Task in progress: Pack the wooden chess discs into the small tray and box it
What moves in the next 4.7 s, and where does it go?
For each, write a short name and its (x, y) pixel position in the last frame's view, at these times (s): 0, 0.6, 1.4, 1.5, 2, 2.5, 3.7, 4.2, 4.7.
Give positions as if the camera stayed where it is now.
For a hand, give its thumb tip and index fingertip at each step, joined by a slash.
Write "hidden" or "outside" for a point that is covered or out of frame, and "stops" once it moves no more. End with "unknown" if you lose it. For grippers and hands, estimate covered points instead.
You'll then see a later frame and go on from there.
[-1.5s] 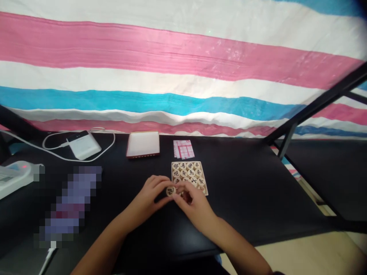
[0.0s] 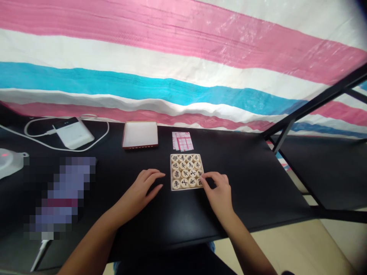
wooden disc with black character: (174, 159) hidden hidden hidden (175, 156) (144, 159) (150, 160) stops
wooden disc with red character: hidden hidden hidden hidden hidden hidden hidden (150, 168) (141, 170)
left hand: (160, 187)/(165, 177) (151, 176)/(155, 173) (150, 177)/(155, 174) (150, 177)/(154, 174) (147, 176)/(152, 173) (122, 165)/(127, 160) (130, 167)/(134, 163) stops
right hand: (203, 178)/(201, 179) (174, 159)/(175, 157) (176, 162)/(173, 155) (176, 162)/(173, 154) (175, 158)/(175, 153) (142, 161)/(143, 156) (182, 161)/(181, 155) (154, 167)/(155, 161) (150, 172)/(152, 166)

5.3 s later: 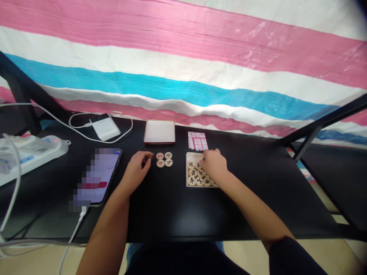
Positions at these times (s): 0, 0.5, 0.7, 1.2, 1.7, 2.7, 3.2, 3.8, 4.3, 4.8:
wooden disc with red character: hidden hidden (182, 165) (162, 172) stops
wooden disc with black character: hidden hidden (187, 165) (172, 171) stops
wooden disc with black character: hidden hidden hidden hidden (193, 164) (165, 183) (175, 181) stops
left hand: (150, 160)/(153, 157) (150, 160)/(153, 157) (150, 160)/(153, 157) (149, 160)/(152, 157) (150, 161)/(153, 157) (149, 160)/(152, 156) (149, 160)/(151, 157) (150, 160)/(152, 157) (150, 160)/(153, 157) (139, 156)/(143, 152)
right hand: (203, 160)/(204, 159) (206, 159)/(205, 157) (184, 164)/(185, 162) (170, 174)/(171, 170) (194, 166)/(193, 161) (164, 184)/(163, 180) (181, 174)/(182, 169) (210, 161)/(210, 157) (210, 160)/(209, 156) (165, 159)/(165, 155)

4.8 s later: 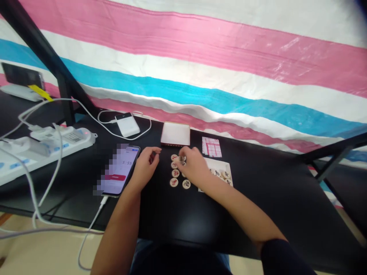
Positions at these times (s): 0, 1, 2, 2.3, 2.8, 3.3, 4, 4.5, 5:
wooden disc with red character: (178, 161) (167, 158) stops
wooden disc with red character: hidden hidden hidden hidden (182, 166) (166, 167) stops
wooden disc with black character: hidden hidden (210, 170) (209, 169) (187, 165) (192, 163) stops
right hand: (181, 160)/(181, 157) (208, 162)/(208, 157) (212, 172)/(206, 167) (212, 172)/(207, 167) (184, 166)/(184, 164) (185, 165)/(189, 161) (213, 174)/(212, 168) (223, 175)/(213, 170) (216, 174)/(216, 173)

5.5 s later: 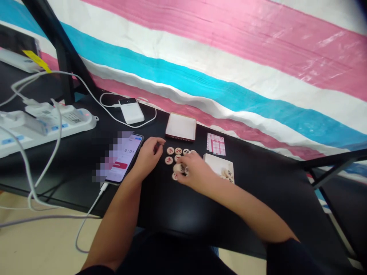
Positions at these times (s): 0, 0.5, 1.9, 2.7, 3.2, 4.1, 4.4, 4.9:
wooden disc with red character: (177, 168) (165, 170) (168, 171) (171, 164) stops
wooden disc with black character: (184, 170) (197, 164) (197, 170) stops
wooden disc with black character: hidden hidden (231, 170) (188, 161) (202, 155) stops
left hand: (162, 147)/(165, 143) (163, 148)/(165, 145) (170, 168)/(171, 151) (165, 150)/(164, 145) (165, 150)/(163, 145) (166, 151)/(165, 146) (167, 159)/(166, 148) (168, 158)/(167, 146)
right hand: (182, 170)/(180, 166) (192, 168)/(195, 162) (230, 172)/(228, 169) (187, 164)/(185, 159) (206, 158)/(203, 149) (209, 174)/(207, 169) (210, 173)/(207, 169) (200, 174)/(198, 170)

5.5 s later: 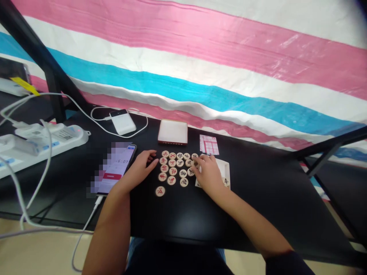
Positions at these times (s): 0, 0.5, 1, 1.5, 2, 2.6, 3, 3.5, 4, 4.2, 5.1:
small square white tray: (214, 173) (218, 176) (216, 177) (216, 177) (216, 177) (219, 180) (225, 180) stops
wooden disc with red character: hidden hidden hidden hidden (174, 191) (167, 188) stops
wooden disc with black character: hidden hidden (217, 178) (214, 174) (178, 191) (203, 160) stops
wooden disc with black character: hidden hidden hidden hidden hidden hidden hidden (209, 180) (209, 177) (208, 175) (177, 189)
right hand: (193, 167)/(191, 160) (200, 165)/(201, 160) (217, 181)/(209, 173) (214, 177)/(213, 175) (177, 194)/(175, 189) (203, 161)/(202, 157) (202, 163)/(202, 158) (206, 182)/(205, 177) (207, 179)/(204, 175) (205, 179)/(205, 175) (175, 193)/(173, 187)

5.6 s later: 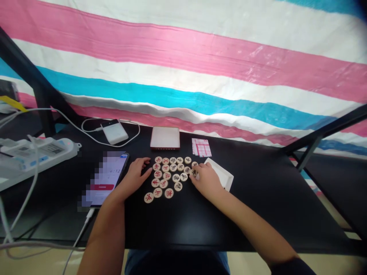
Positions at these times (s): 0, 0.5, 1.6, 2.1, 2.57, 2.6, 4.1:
wooden disc with black character: hidden hidden (216, 188) (213, 190) (183, 193) (182, 193) (181, 195)
right hand: (193, 175)/(194, 172) (204, 183)/(205, 179) (215, 192)/(211, 185) (215, 192)/(213, 194) (183, 194)/(181, 189) (185, 193)/(183, 187) (182, 187)/(185, 183)

